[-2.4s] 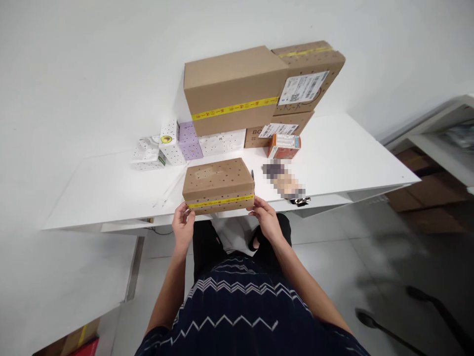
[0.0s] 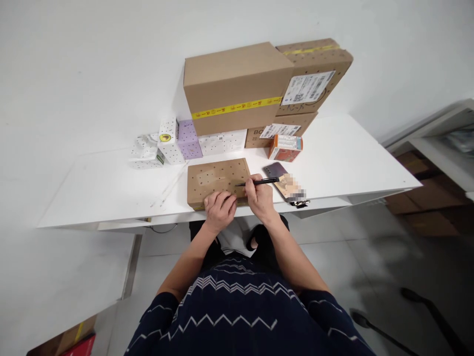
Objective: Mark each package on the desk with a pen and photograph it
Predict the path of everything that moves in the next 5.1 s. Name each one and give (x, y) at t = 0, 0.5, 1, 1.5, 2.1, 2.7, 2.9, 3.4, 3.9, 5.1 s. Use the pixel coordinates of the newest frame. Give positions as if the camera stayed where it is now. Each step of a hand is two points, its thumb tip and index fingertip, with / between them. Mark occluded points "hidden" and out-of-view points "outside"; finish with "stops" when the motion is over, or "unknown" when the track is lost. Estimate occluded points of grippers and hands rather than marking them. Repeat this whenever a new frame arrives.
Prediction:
smartphone with picture on its case: (284, 182) (284, 182) (284, 182) (284, 182) (282, 181) (261, 223) (243, 223) (245, 214) (244, 210) (264, 200)
right hand: (248, 179)/(245, 184) (248, 179)/(246, 184) (262, 182)/(256, 174) (260, 182)/(259, 171) (274, 186)/(285, 175) (264, 204)/(238, 205) (247, 207)/(227, 208) (251, 199)/(231, 203) (252, 196)/(232, 200) (275, 190)/(251, 188)

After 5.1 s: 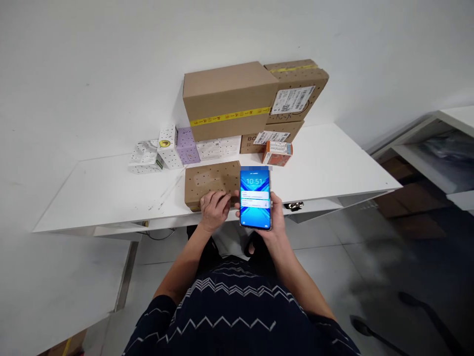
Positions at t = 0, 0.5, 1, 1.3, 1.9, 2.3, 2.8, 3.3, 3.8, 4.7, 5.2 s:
small dotted brown cardboard box with yellow tape: (213, 183) (192, 184) (186, 188) (170, 196) (108, 170) (120, 158) (132, 146) stops
smartphone with picture on its case: (255, 197) (274, 181) (275, 187) stops
white Super Meal avocado box: (169, 148) (169, 148) (169, 148) (169, 148) (169, 148) (169, 148) (169, 148) (168, 145) (176, 188) (212, 186) (213, 196)
left hand: (229, 202)/(230, 195) (204, 199)/(206, 194) (151, 198)/(152, 200) (142, 214)/(155, 210) (99, 192)/(100, 188) unknown
right hand: (267, 190)/(245, 189) (269, 189)/(275, 178) (249, 187)/(254, 178) (201, 202)/(201, 187) (194, 217)/(190, 202) (232, 219)/(228, 215) (233, 224)/(228, 223) (237, 228)/(231, 226) (230, 224)/(225, 223) (235, 199)/(235, 187) (238, 190)/(235, 177)

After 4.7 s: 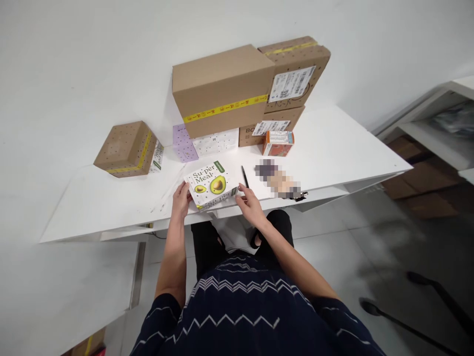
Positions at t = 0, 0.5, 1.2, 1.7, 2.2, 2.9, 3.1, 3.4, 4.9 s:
black pen: (245, 178) (245, 178) (245, 178) (245, 178) (245, 178) (245, 178) (245, 178) (244, 185) (192, 176)
white Super Meal avocado box: (212, 185) (213, 195) (209, 180) (210, 182) (212, 188) (215, 184) (215, 185) (215, 185) (213, 182)
left hand: (188, 182)/(189, 181) (189, 183)/(198, 195) (183, 184)/(195, 176) (199, 191)/(194, 180) (196, 189)/(196, 185) (197, 188)/(200, 194) (196, 189)/(200, 191) (195, 189)/(191, 182) (209, 197)/(211, 194)
right hand: (236, 196)/(236, 183) (239, 187)/(235, 174) (239, 172)/(231, 172) (234, 186)/(231, 175) (237, 187)/(233, 176) (242, 181)/(241, 177) (243, 179)/(244, 172) (248, 180)/(243, 175) (214, 183)/(217, 186)

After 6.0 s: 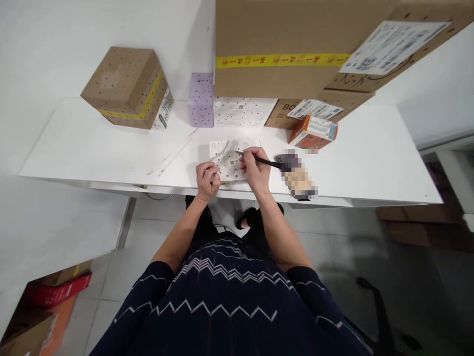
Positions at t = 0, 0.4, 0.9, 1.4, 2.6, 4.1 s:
smartphone with picture on its case: (296, 175) (296, 175) (292, 168) (296, 171) (236, 190) (240, 184)
white Super Meal avocado box: (233, 161) (238, 162) (239, 161) (239, 162) hidden (238, 152)
right hand: (248, 151)/(246, 155) (270, 164)/(265, 153) (281, 175)/(298, 161) (292, 179)/(303, 167) (250, 180)/(224, 182) (253, 174)/(225, 175)

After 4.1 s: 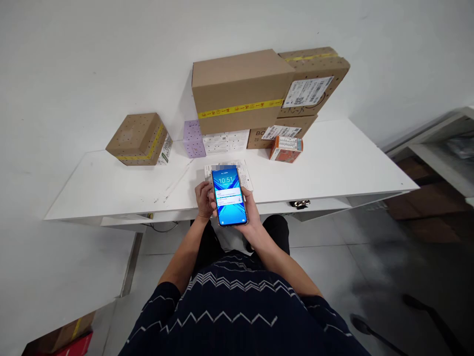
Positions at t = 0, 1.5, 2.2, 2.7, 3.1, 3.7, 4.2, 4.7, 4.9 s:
smartphone with picture on its case: (230, 195) (284, 183) stops
white Super Meal avocado box: (227, 172) (204, 187) (166, 149) (169, 139) stops
purple dotted box: (193, 139) (193, 139) (193, 139) (193, 139) (193, 135) (199, 169) (214, 176) (214, 176) (217, 179)
left hand: (212, 189)/(214, 188) (192, 198)/(178, 181) (175, 164)/(156, 155) (178, 153)/(164, 141) (204, 142)/(195, 134) (198, 184)/(182, 167) (206, 190)/(186, 167) (207, 194)/(196, 172) (201, 185)/(201, 176)
right hand: (239, 186)/(217, 190) (231, 188)/(227, 180) (263, 185)/(260, 182) (262, 185)/(259, 184) (262, 186)/(259, 184) (262, 186)/(259, 185) (262, 186)/(259, 185) (234, 188)/(233, 177) (238, 187)/(236, 174)

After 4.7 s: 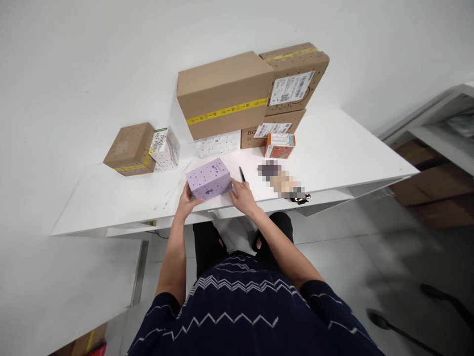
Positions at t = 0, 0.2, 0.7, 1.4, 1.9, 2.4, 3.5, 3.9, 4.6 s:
black pen: (242, 176) (242, 176) (242, 176) (242, 176) (242, 176) (242, 176) (242, 176) (243, 177) (255, 179)
purple dotted box: (209, 180) (211, 183) (217, 181) (218, 181) (218, 186) (219, 183) (211, 180) (217, 178) (217, 179)
left hand: (203, 198)/(192, 178) (196, 190)/(197, 181) (200, 185)/(205, 185) (194, 190)/(201, 185) (191, 193)/(197, 184) (200, 193)/(203, 186) (213, 187)/(207, 176) (223, 187)/(220, 177) (209, 186)/(200, 171)
right hand: (230, 190)/(228, 179) (233, 189)/(230, 176) (235, 185)/(235, 177) (233, 194)/(236, 182) (237, 184)/(236, 176) (234, 186)/(234, 176) (227, 194)/(224, 199) (244, 187)/(244, 186) (255, 178)/(252, 174)

